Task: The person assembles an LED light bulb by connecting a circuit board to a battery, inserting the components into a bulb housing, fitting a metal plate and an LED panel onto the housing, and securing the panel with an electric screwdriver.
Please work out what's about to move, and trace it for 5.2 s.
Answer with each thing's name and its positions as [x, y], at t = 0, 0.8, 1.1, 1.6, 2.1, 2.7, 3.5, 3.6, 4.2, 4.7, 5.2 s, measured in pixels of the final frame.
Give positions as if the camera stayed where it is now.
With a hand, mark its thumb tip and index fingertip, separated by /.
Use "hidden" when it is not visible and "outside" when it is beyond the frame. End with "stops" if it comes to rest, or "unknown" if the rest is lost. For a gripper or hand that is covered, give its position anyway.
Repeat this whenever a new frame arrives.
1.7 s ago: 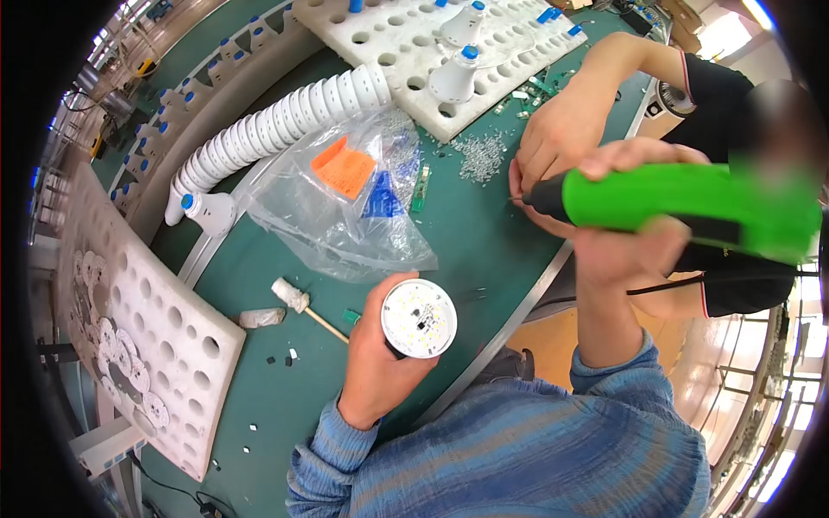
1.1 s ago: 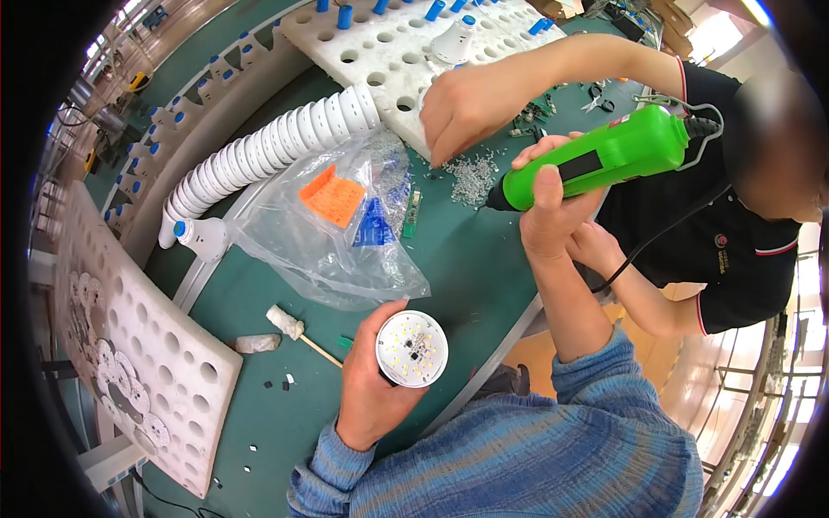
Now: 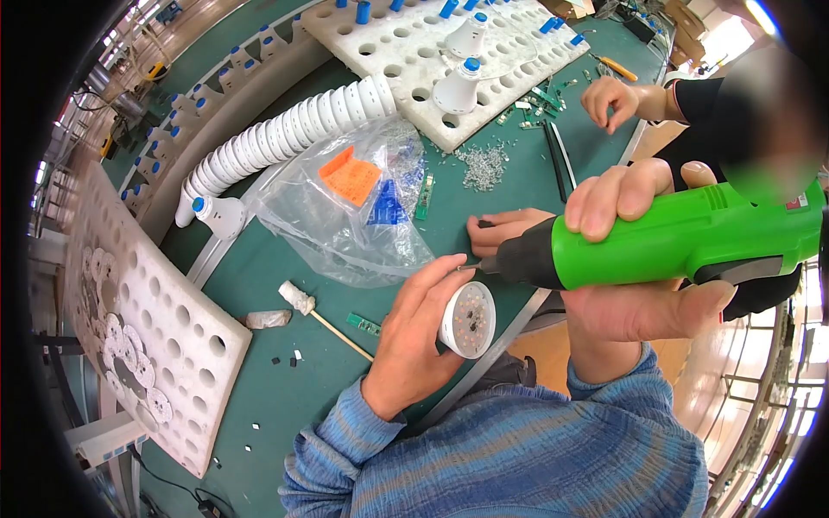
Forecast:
white LED bulb with blue cap: [466, 320] [413, 353] [415, 366] [424, 371] [430, 369] [444, 369] [460, 365] [460, 365] [463, 365] [441, 335] [429, 332]
green electric screwdriver: [667, 238] [672, 248] [671, 248] [668, 246] [664, 244] [661, 244] [622, 278] [616, 276] [604, 270] [632, 157] [613, 133]
left hand: [468, 334]/[474, 273] [457, 397]/[429, 294] [460, 414]/[444, 314] [466, 409]/[443, 308] [470, 408]/[451, 308] [469, 386]/[462, 312] [471, 394]/[469, 313] [470, 393]/[469, 313] [465, 397]/[469, 321] [461, 374]/[429, 285] [456, 368]/[420, 277]
right hand: [735, 332]/[699, 154] [763, 314]/[715, 146] [763, 312]/[710, 145] [764, 308]/[707, 137] [761, 307]/[704, 136] [764, 313]/[703, 133] [741, 370]/[681, 150] [733, 375]/[671, 148] [712, 406]/[642, 153] [601, 148]/[623, 130] [582, 122]/[602, 115]

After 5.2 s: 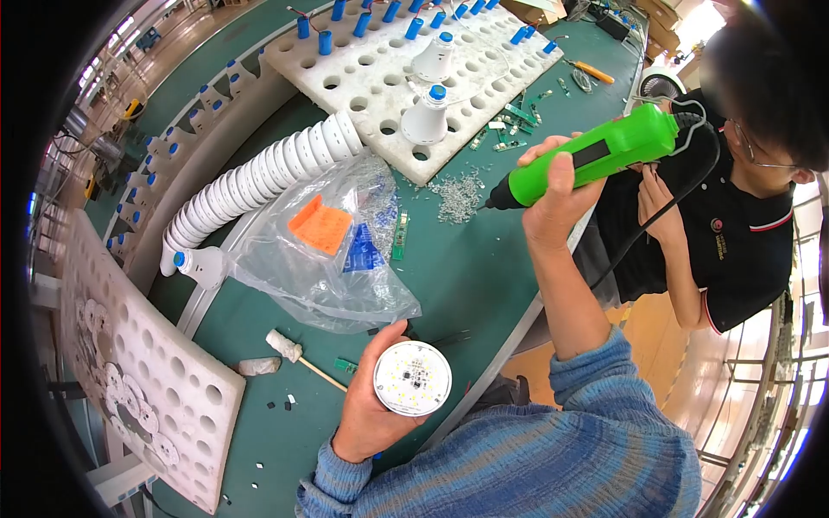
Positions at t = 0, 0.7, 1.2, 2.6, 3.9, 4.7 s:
white LED bulb with blue cap: [412, 378] [426, 379] [424, 389] [423, 385] [367, 376] [374, 377]
green electric screwdriver: [589, 158] [615, 232] [614, 249] [605, 248] [586, 298] [578, 319]
left hand: [441, 409]/[398, 325] [429, 384]/[423, 339] [431, 398]/[418, 348] [420, 390]/[410, 348] [394, 377]/[335, 340] [398, 380]/[343, 340]
right hand: [555, 151]/[577, 138] [707, 264]/[640, 165] [710, 313]/[612, 186] [694, 306]/[600, 188] [696, 393]/[576, 225] [627, 466]/[528, 332]

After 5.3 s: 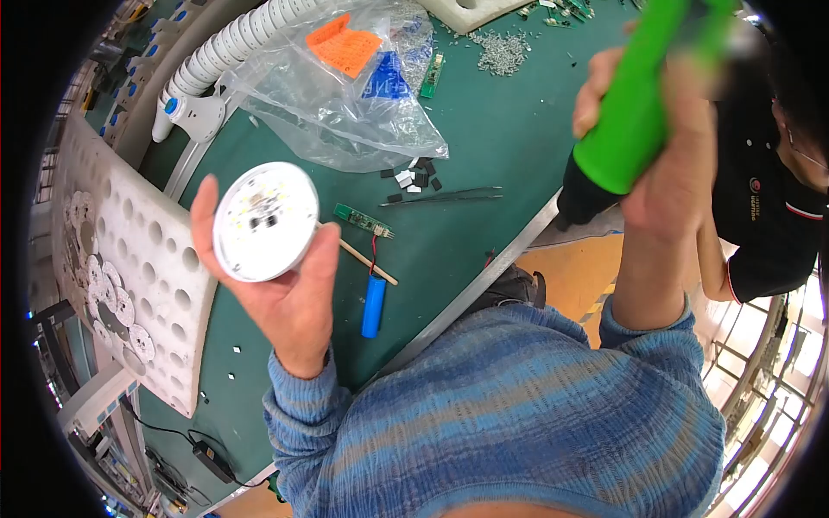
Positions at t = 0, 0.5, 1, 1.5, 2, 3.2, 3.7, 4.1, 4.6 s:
white LED bulb with blue cap: [267, 223] [333, 280] [345, 242] [349, 217] [481, 78] [606, 72] [601, 68] [590, 61] [595, 62]
green electric screwdriver: [635, 110] [490, 171] [479, 159] [433, 168] [482, 183] stops
left hand: [331, 229]/[217, 184] [312, 337]/[328, 196] [296, 253]/[354, 200] [291, 224]/[367, 178] [462, 74]/[487, 65] [611, 103]/[589, 31] [607, 102]/[594, 31] [593, 93]/[579, 31] [604, 96]/[579, 26]
right hand: [691, 61]/[613, 45] [495, 217]/[511, 147] [487, 211]/[508, 136] [448, 209]/[449, 139] [524, 125]/[512, 71] [618, 105]/[600, 84] [607, 106]/[597, 84] [601, 93]/[588, 78] [616, 91]/[590, 68]

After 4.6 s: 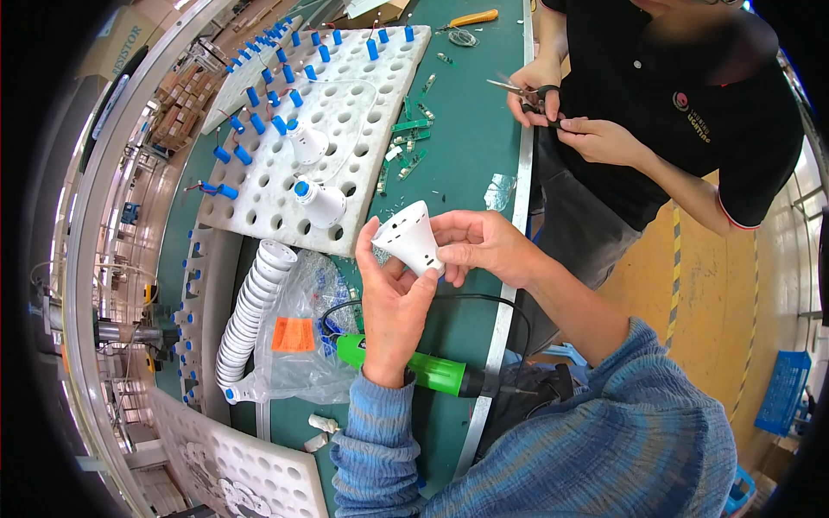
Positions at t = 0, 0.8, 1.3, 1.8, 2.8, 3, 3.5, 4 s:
white LED bulb with blue cap: [411, 240] [406, 240] [398, 221] [407, 205] [419, 193] [423, 194] [424, 225] [420, 227]
left hand: [433, 269]/[378, 222] [427, 266]/[384, 230] [401, 261]/[373, 223] [398, 265]/[371, 224] [324, 434]/[296, 414] [317, 443]/[290, 426] [304, 469]/[287, 464] [304, 459]/[286, 451]
right hand: [440, 250]/[422, 233] [431, 244]/[410, 250] [431, 228]/[409, 222] [434, 214]/[420, 197] [455, 202]/[433, 188] [449, 199]/[429, 195] [452, 208]/[428, 205] [445, 224]/[427, 204]

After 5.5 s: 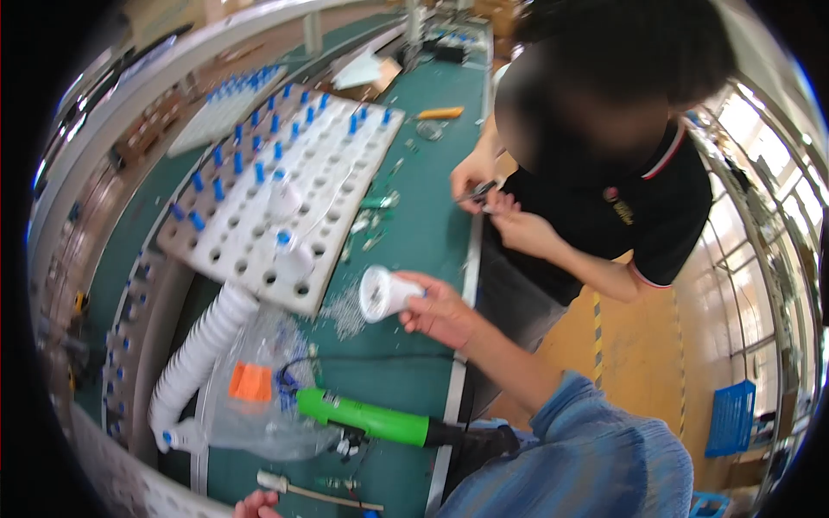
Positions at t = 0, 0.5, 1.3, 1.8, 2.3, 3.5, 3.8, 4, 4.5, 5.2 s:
white LED bulb with blue cap: [387, 294] [392, 290] [391, 289] [389, 290] [391, 289] [389, 296] [380, 322] [365, 357] [346, 466] [325, 269]
left hand: [260, 509]/[237, 502] outside/[233, 507] [262, 516]/[236, 502] [263, 512]/[237, 499] [263, 514]/[236, 500] outside outside [282, 512]/[239, 496] [372, 482]/[312, 452] outside/[269, 502]
right hand: [411, 300]/[393, 276] [413, 297]/[395, 275] [413, 298]/[395, 276] [414, 294]/[395, 275] [412, 298]/[394, 277] [415, 303]/[390, 283] [392, 308]/[379, 305] [366, 358]/[362, 347] [351, 482]/[335, 462] [289, 260]/[279, 231]

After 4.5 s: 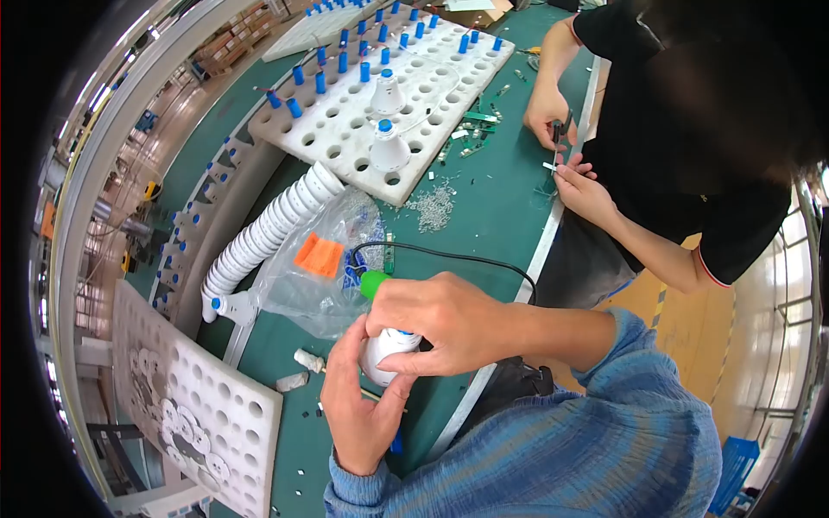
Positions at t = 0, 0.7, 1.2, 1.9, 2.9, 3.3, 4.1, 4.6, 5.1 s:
white LED bulb with blue cap: [389, 354] [419, 164] [419, 167] [389, 238] hidden hidden outside stops
white LED bulb with blue cap: [389, 148] [389, 148] [388, 156] [302, 237] outside outside stops
left hand: [411, 371]/[363, 322] [352, 403]/[298, 370] [331, 398]/[290, 370] [316, 416]/[275, 386] outside outside [278, 498]/[260, 513] [284, 494]/[267, 498] [316, 421]/[287, 406]
right hand: [392, 361]/[385, 334] [386, 147]/[380, 120] [384, 149]/[378, 129] [307, 209]/[305, 238] outside outside [312, 459]/[309, 456] [329, 374]/[319, 369] [371, 340]/[360, 336]

